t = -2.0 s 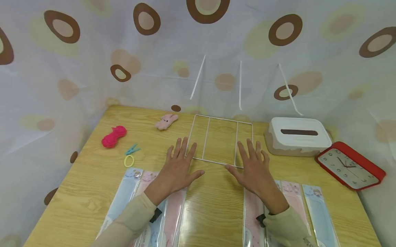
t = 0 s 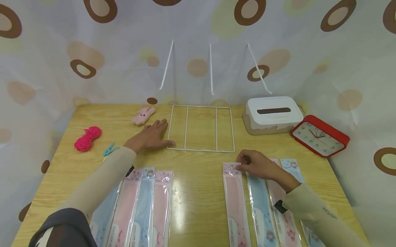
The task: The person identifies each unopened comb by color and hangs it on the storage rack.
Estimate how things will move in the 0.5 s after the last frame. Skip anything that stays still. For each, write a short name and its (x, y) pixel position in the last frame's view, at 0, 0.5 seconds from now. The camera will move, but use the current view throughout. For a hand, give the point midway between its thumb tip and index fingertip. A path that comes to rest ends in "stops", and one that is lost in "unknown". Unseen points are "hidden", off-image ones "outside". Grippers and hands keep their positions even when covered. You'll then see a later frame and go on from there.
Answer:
pink comb in packet: (236, 204) (241, 186)
right hand: (240, 164) (253, 147)

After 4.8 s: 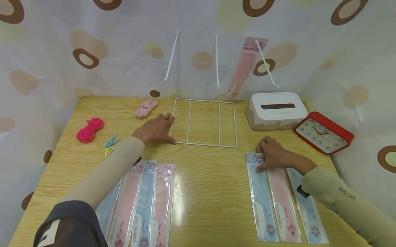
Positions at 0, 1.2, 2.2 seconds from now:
blue comb in packet: (262, 197) (231, 151) (210, 118)
right hand: (259, 161) (243, 122) (226, 92)

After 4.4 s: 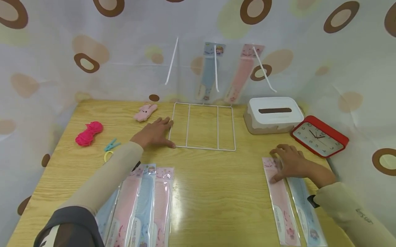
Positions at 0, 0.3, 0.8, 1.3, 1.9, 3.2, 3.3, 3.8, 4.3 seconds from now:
pink comb in packet: (281, 201) (281, 201) (278, 193) (278, 193) (276, 188) (272, 184) (271, 179) (265, 153) (268, 133)
right hand: (271, 165) (272, 170) (270, 163) (268, 162) (270, 159) (264, 153) (264, 149) (275, 127) (281, 108)

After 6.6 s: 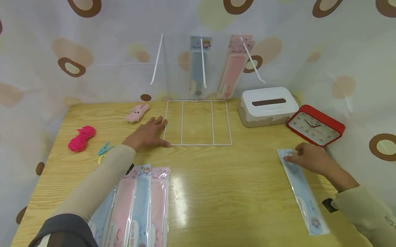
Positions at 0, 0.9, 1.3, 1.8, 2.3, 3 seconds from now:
blue comb in packet: (302, 191) (300, 189) (277, 181) (222, 137) (211, 127) (201, 92)
right hand: (291, 154) (296, 168) (269, 160) (228, 129) (218, 117) (211, 89)

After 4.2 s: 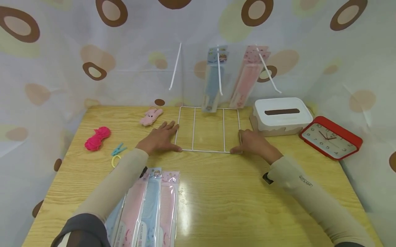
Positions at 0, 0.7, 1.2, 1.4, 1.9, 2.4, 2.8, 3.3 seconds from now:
pink comb in packet: (168, 211) (168, 211) (168, 211) (168, 211) (172, 207) (193, 184) (222, 158) (261, 126)

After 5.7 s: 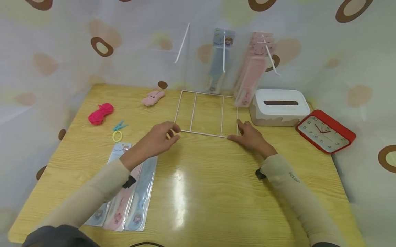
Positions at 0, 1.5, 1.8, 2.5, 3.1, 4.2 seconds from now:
blue comb in packet: (142, 190) (142, 190) (142, 188) (161, 166) (200, 126) (218, 90)
left hand: (186, 134) (151, 175) (152, 178) (168, 154) (198, 122) (216, 89)

